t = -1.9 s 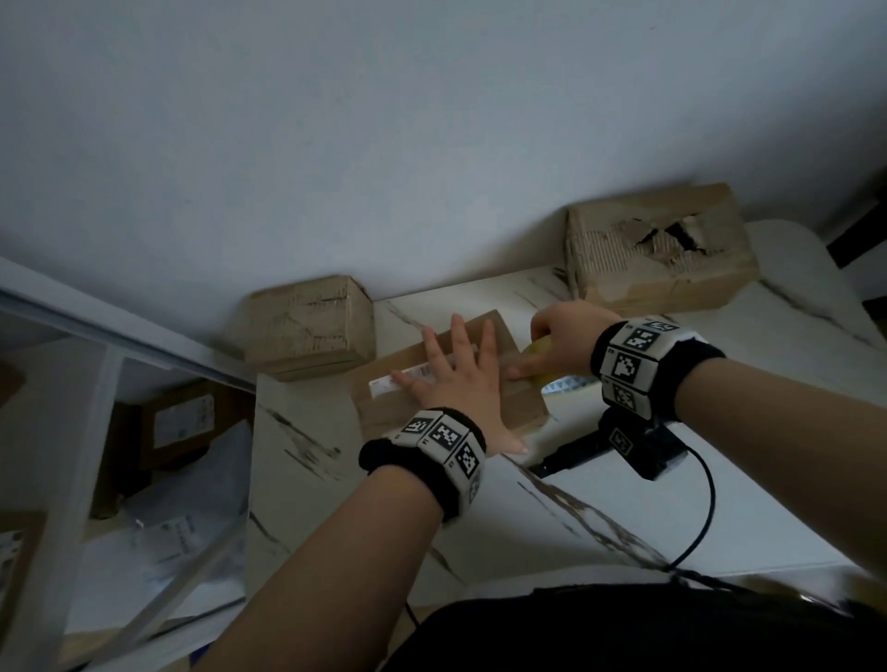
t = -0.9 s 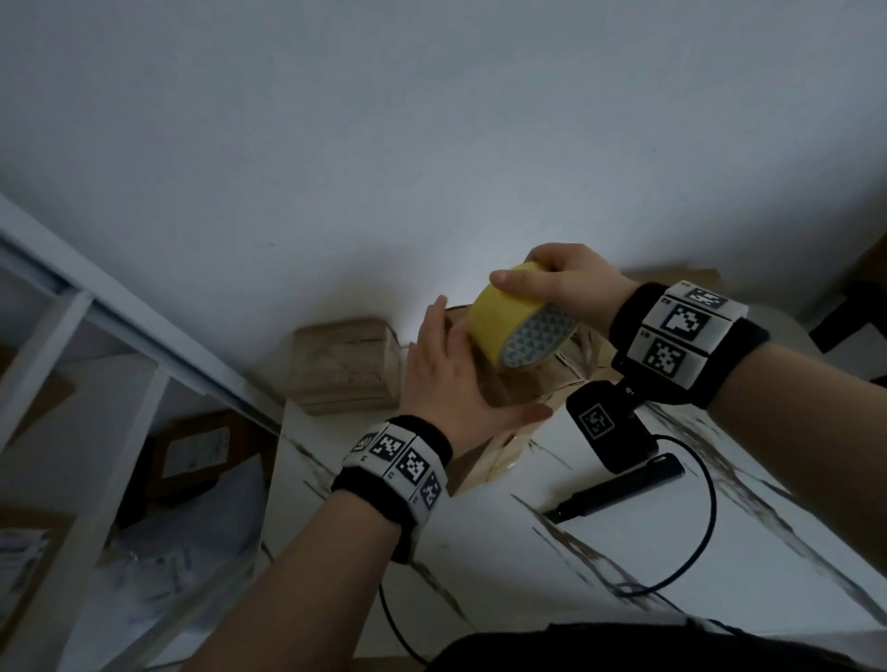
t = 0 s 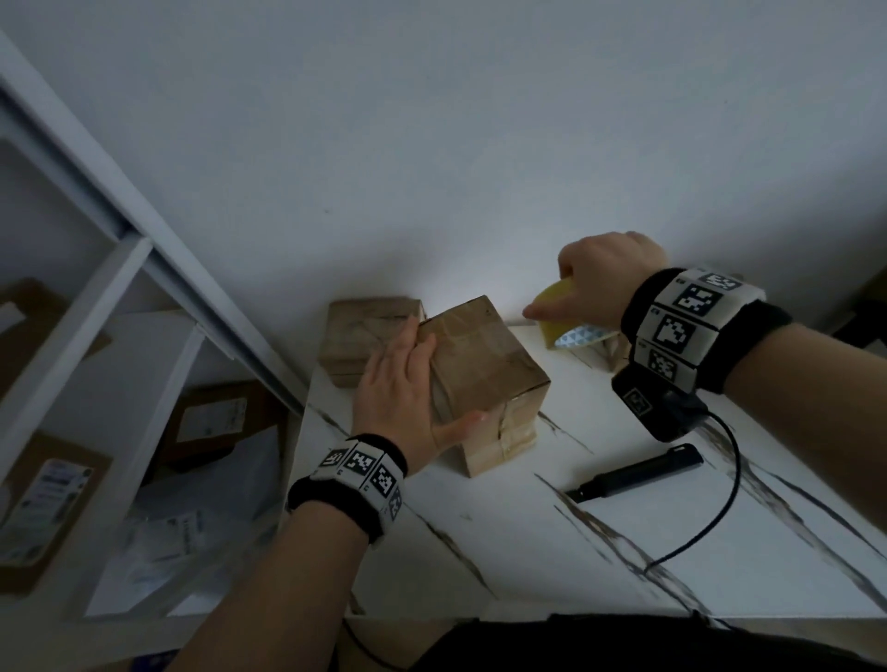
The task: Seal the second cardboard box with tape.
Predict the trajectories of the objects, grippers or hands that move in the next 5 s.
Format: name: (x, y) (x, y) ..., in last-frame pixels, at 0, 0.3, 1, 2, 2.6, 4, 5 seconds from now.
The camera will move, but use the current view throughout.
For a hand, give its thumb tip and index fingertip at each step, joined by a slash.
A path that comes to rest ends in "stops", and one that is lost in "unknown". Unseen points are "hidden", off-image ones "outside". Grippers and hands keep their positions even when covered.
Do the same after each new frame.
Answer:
cardboard box with white label: (482, 381) (483, 382) (484, 367) (518, 376) (499, 406) (513, 400) (518, 393)
yellow tape roll: (571, 319) (575, 335) (561, 356) (557, 335) (484, 390) (599, 357) (619, 361)
left hand: (486, 410)/(428, 339) (486, 412)/(427, 337) (542, 413)/(492, 328) (551, 402)/(498, 331) (490, 460)/(441, 377) (499, 459)/(434, 380) (506, 455)/(434, 379)
right hand: (518, 299)/(566, 284) (520, 317)/(567, 304) (516, 332)/(554, 326) (533, 266)/(552, 306) (459, 364)/(485, 365) (545, 349)/(587, 337) (575, 349)/(623, 345)

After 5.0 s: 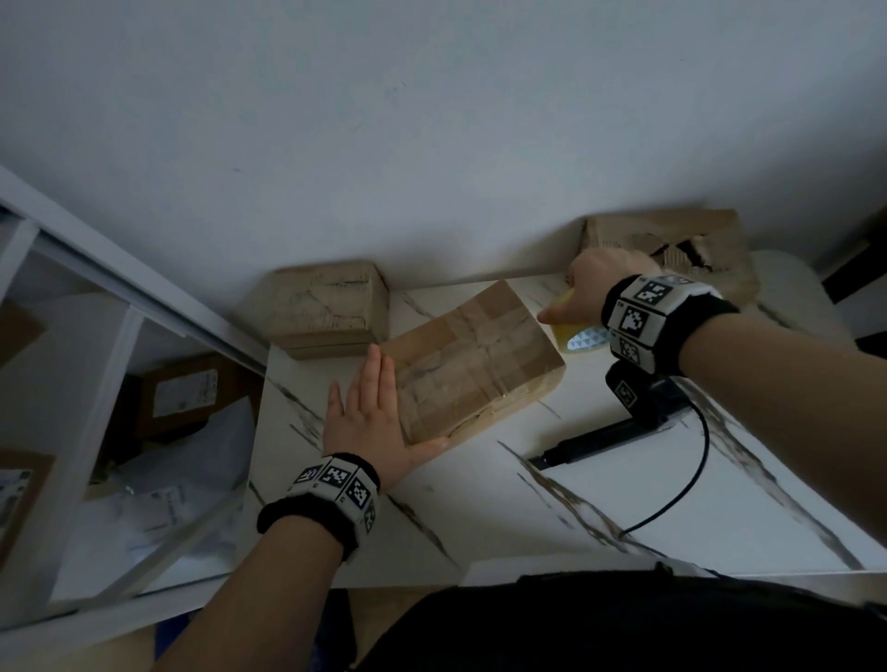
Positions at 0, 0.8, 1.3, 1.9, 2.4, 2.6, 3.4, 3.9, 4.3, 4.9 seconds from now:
cardboard box with white label: (471, 366) (468, 358) (452, 371) (454, 366) (471, 351) (481, 325) (450, 356) (427, 374) (417, 381) (398, 380)
yellow tape roll: (582, 324) (573, 343) (567, 362) (567, 363) (563, 321) (551, 268) (515, 275) (473, 279) (441, 285) (455, 286)
left hand: (455, 435)/(382, 353) (504, 431)/(464, 346) (538, 412)/(517, 334) (536, 411)/(515, 309) (531, 396)/(519, 298) (523, 365)/(487, 258) (458, 403)/(414, 308) (448, 424)/(372, 296) (455, 387)/(358, 286) (436, 409)/(373, 300)
right hand: (535, 313)/(587, 307) (531, 324)/(566, 319) (523, 340)/(550, 340) (521, 341)/(546, 339) (523, 301)/(551, 302) (509, 218)/(548, 231) (466, 274)/(515, 246) (432, 270)/(461, 232) (408, 293)/(439, 232) (424, 306)/(451, 251)

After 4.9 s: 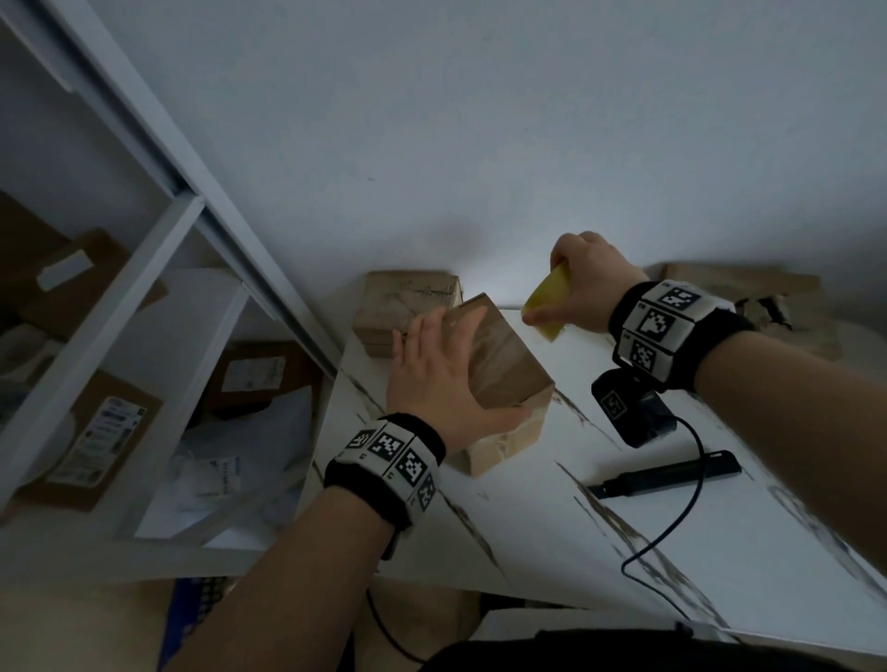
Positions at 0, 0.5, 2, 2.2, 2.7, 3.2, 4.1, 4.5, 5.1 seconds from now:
cardboard box with white label: (493, 377) (487, 362) (513, 407) (512, 407) (536, 410) (548, 402) (553, 390) (555, 391) (565, 387)
yellow tape roll: (552, 302) (543, 327) (522, 350) (507, 361) (517, 383) (576, 353) (651, 342) (678, 369) (663, 378)
left hand: (527, 408)/(479, 303) (551, 410)/(499, 308) (512, 455)/(460, 341) (511, 461)/(446, 339) (512, 476)/(468, 367) (512, 473)/(473, 358) (507, 462)/(476, 353) (495, 453)/(479, 345) (525, 458)/(511, 342)
right hand: (521, 316)/(551, 271) (510, 327)/(540, 297) (490, 328)/(519, 326) (473, 345)/(503, 338) (485, 378)/(502, 357) (534, 345)/(571, 339) (606, 327)/(666, 328) (616, 351)/(680, 352) (606, 361)/(670, 361)

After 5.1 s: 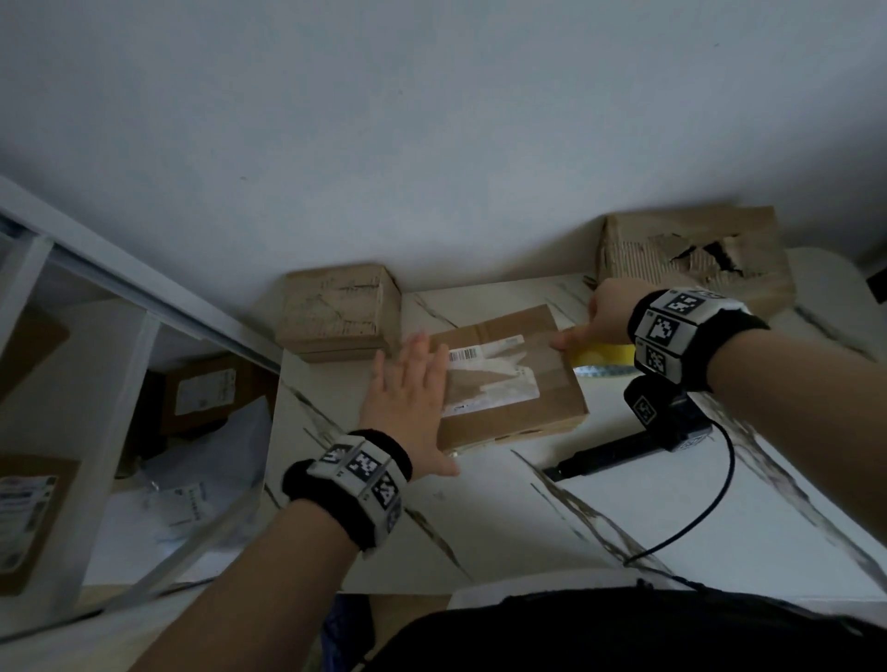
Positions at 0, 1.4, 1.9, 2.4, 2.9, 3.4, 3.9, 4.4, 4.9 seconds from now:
cardboard box with white label: (502, 380) (498, 360) (475, 366) (454, 372) (406, 385) (405, 385) (495, 377) (477, 398) (474, 402)
yellow tape roll: (604, 355) (529, 258) (563, 288) (541, 267) (464, 308) (462, 314) (513, 279) (454, 342) (543, 348)
left hand: (468, 462)/(439, 339) (523, 396)/(467, 265) (482, 420)/(435, 280) (454, 433)/(397, 294) (402, 460)/(335, 326) (468, 420)/(408, 285) (518, 400)/(437, 279) (452, 465)/(404, 320) (427, 488)/(386, 360)
right hand: (544, 343)/(610, 336) (502, 240)/(532, 215) (505, 290)/(556, 236) (486, 267)/(536, 218) (423, 323)/(475, 265) (413, 317)/(477, 276) (483, 197)/(519, 224) (409, 309)/(459, 311) (474, 347)/(552, 333)

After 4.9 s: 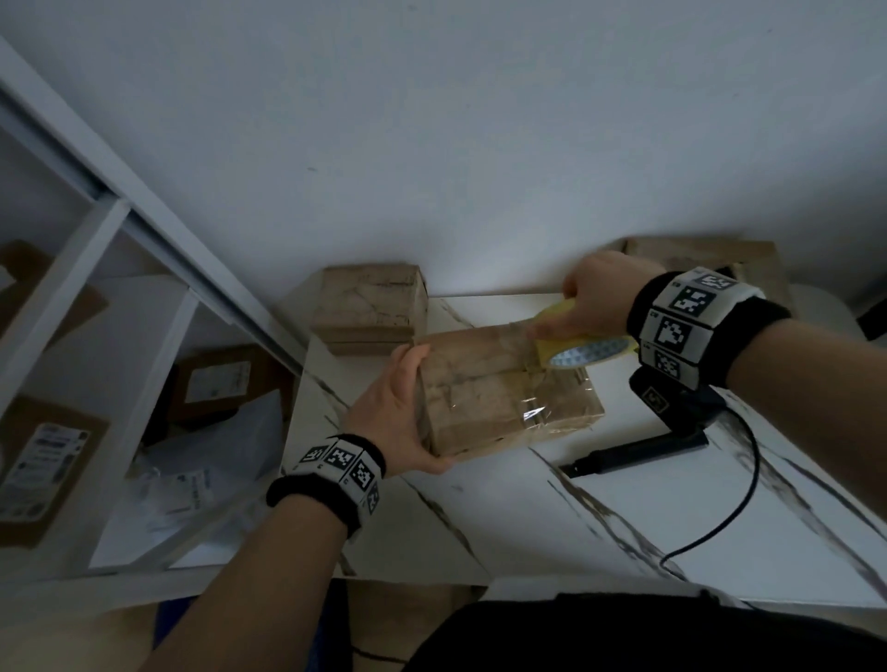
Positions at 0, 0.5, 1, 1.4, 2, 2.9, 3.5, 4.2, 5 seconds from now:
cardboard box with white label: (506, 388) (491, 399) (503, 390) (507, 386) (505, 387) (483, 381) (490, 343) (481, 318) (484, 324)
yellow tape roll: (579, 335) (543, 340) (555, 344) (630, 337) (605, 360) (603, 373) (607, 388) (532, 432) (523, 435)
left hand: (456, 467)/(426, 344) (451, 484)/(397, 356) (509, 446)/(434, 336) (511, 445)/(440, 339) (511, 443)/(444, 341) (526, 418)/(565, 357) (565, 400)/(552, 333) (480, 382)/(517, 337) (517, 381)/(504, 341)
right hand: (516, 330)/(586, 324) (494, 329)/(533, 313) (507, 314)/(562, 322) (571, 320)/(627, 313) (556, 340)/(602, 328) (560, 345)/(599, 343) (573, 365)/(590, 369) (526, 395)/(540, 415) (531, 409)/(544, 418)

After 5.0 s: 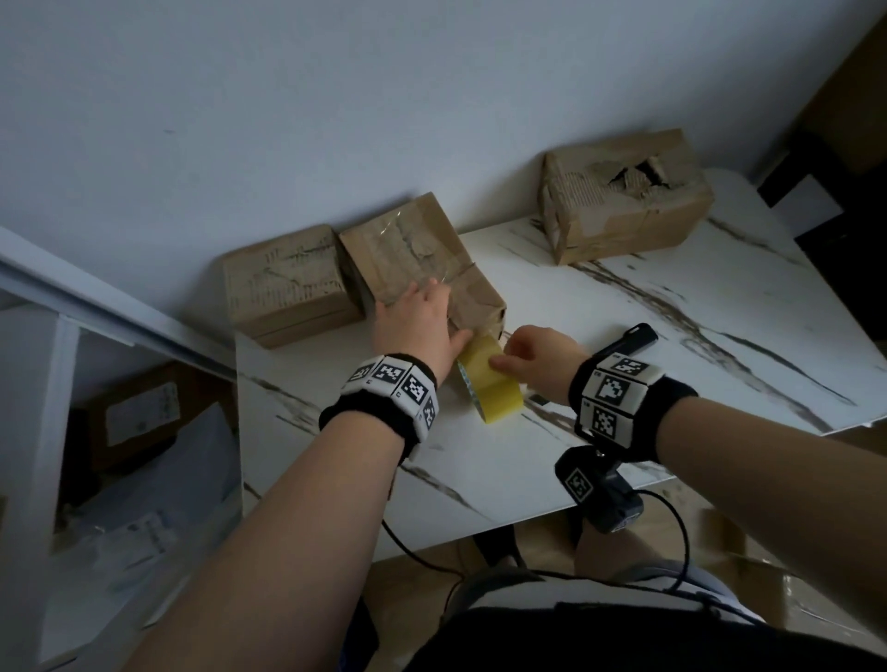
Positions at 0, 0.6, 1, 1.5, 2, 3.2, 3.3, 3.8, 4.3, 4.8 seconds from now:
yellow tape roll: (489, 377) (492, 375) (488, 371) (506, 383) (505, 401) (498, 407) (493, 413) (462, 402) (462, 410) (467, 417)
black utility knife: (617, 349) (581, 365) (541, 294) (453, 310) (445, 315) (550, 315) (557, 309) (556, 362) (537, 370) hidden
left hand: (470, 324)/(447, 286) (467, 332)/(430, 290) (477, 347)/(448, 360) (493, 351)/(471, 348) (483, 356)/(480, 369) (459, 359)/(460, 372) (457, 363)/(459, 376) (508, 399)/(497, 386) (514, 420)/(507, 367) (448, 388)/(422, 343)
right hand: (491, 349)/(506, 355) (596, 364)/(581, 352) (533, 318)/(532, 294) (469, 319)/(460, 299) (458, 335)/(457, 300) (558, 303)/(562, 308) (567, 305)/(567, 306) (586, 366)/(559, 354) (529, 355)/(523, 308) (472, 319)/(453, 277)

